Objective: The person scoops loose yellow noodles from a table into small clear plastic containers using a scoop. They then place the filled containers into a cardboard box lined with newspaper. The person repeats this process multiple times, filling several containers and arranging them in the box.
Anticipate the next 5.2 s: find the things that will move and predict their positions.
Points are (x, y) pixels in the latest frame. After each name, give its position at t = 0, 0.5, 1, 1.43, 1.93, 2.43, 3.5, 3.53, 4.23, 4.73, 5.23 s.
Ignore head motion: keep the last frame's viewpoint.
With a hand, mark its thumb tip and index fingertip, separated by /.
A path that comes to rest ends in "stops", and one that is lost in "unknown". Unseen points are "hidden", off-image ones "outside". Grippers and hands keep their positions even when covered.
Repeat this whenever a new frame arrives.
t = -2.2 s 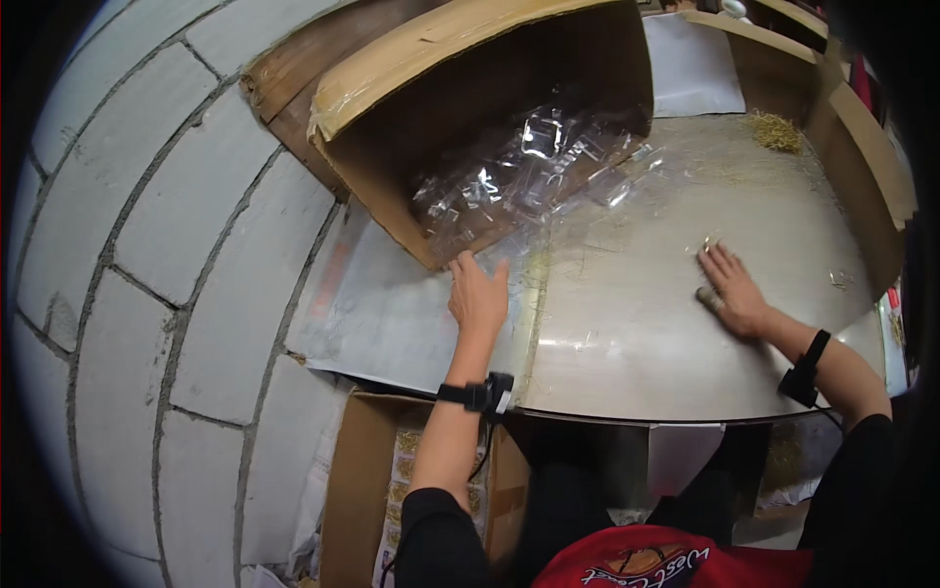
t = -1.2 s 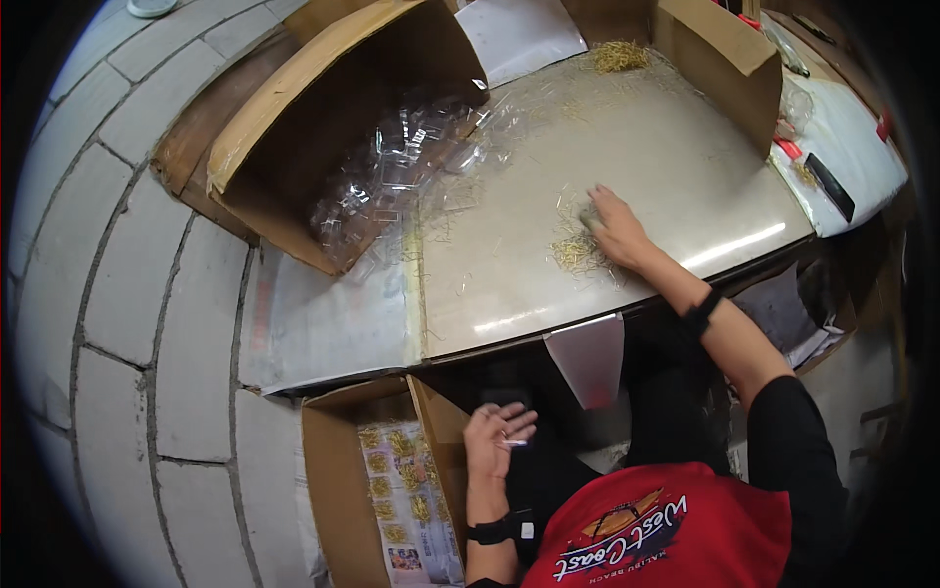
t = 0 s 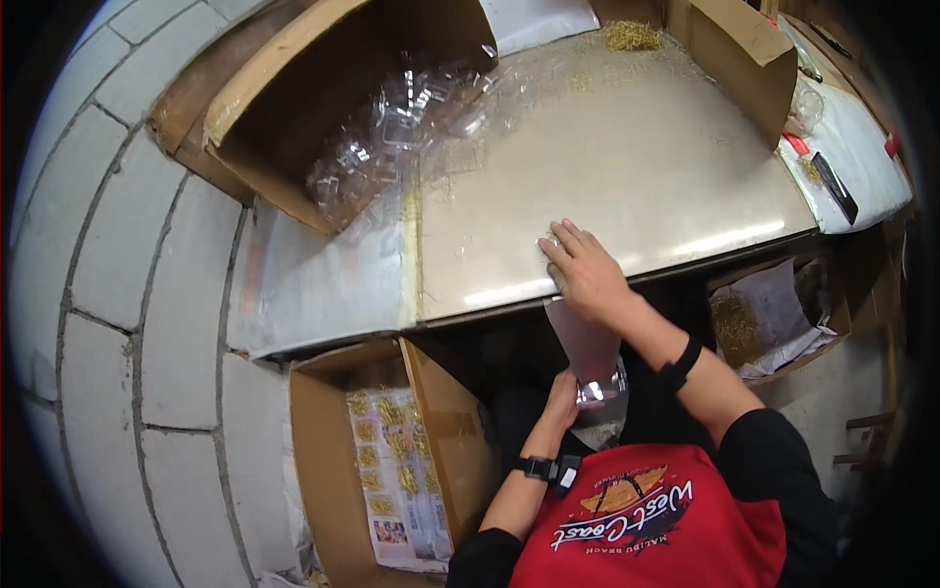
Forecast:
small clear plastic container: (599, 388) (601, 395) (583, 404) (564, 408) (560, 401) (568, 408) (601, 388) (602, 389) (578, 416) (579, 404) (582, 403)
left hand: (576, 360)/(593, 364) (573, 367)/(598, 372) (567, 380)/(579, 383) (554, 393)/(562, 394) (553, 383)/(560, 387) (556, 391)/(566, 392) (574, 364)/(594, 360) (576, 361)/(596, 358) (562, 396)/(573, 394) (572, 416)/(568, 374) (562, 394)/(570, 377)
right hand: (550, 269)/(545, 241) (636, 369)/(621, 348) (646, 312)/(638, 289) (646, 129)/(661, 113) (593, 133)/(601, 114) (615, 222)/(604, 192) (623, 366)/(612, 339) (630, 371)/(618, 345) (605, 390)/(594, 369) (605, 379)/(594, 358) (598, 377)/(590, 358)

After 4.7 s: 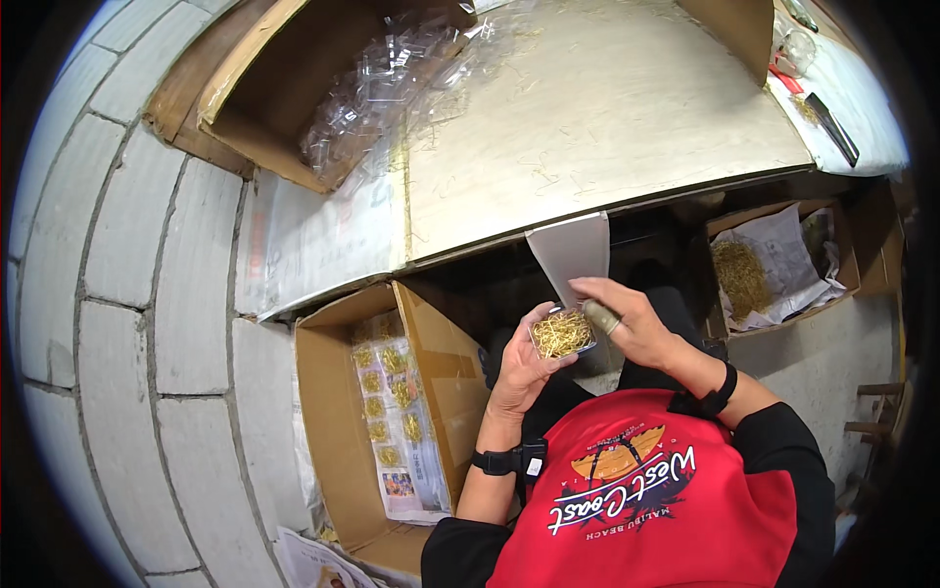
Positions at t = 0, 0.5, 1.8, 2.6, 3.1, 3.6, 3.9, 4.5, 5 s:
small clear plastic container: (562, 334) (569, 336) (588, 340) (559, 324) (548, 307) (504, 291) (495, 290) (496, 282) (489, 292)
left hand: (556, 348)/(553, 307) (548, 327)/(558, 311) (563, 318)/(584, 323) (531, 313)/(552, 301) (511, 301)/(533, 290) (471, 289)/(493, 277) (465, 285)/(487, 273) (468, 281)/(487, 271) (456, 281)/(482, 270)
right hand: (590, 310)/(577, 288) (584, 310)/(576, 291) (629, 295)/(619, 279) (584, 328)/(574, 305) (583, 321)/(580, 287) (543, 299)/(530, 289) (524, 291)/(519, 281) (515, 269)/(512, 264) (498, 280)/(477, 252)

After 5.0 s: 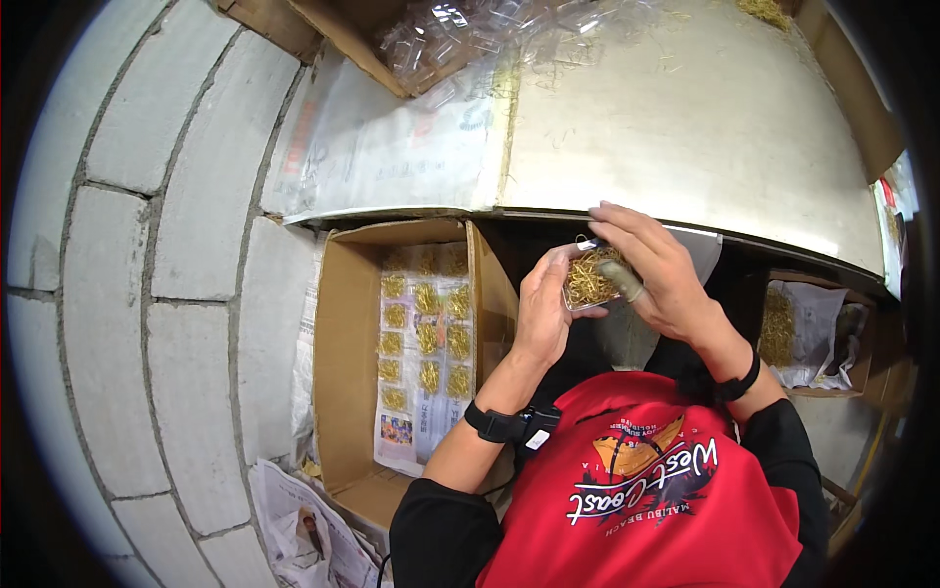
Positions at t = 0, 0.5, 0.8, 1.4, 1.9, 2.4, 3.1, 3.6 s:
small clear plastic container: (593, 278) (580, 276) (518, 283) (449, 425) hidden hidden hidden hidden
tangled clump of yellow noodles: (764, 10) (764, 10) (764, 10) (764, 10) (764, 10) (764, 10) outside (697, 2)
left hand: (556, 251)/(584, 248) (540, 249)/(571, 244) (466, 265)/(497, 259) (429, 425)/(432, 422) (395, 361)/(394, 358) (372, 282)/(367, 274) (517, 141)/(520, 121) (614, 95)/(608, 59)
right hand: (610, 271)/(602, 234) (603, 284)/(587, 242) (608, 269)/(592, 228) (648, 254)/(625, 223) (656, 233)/(633, 203) (762, 47)/(766, 45) (648, 30)/(657, 14) (652, 54)/(667, 36)

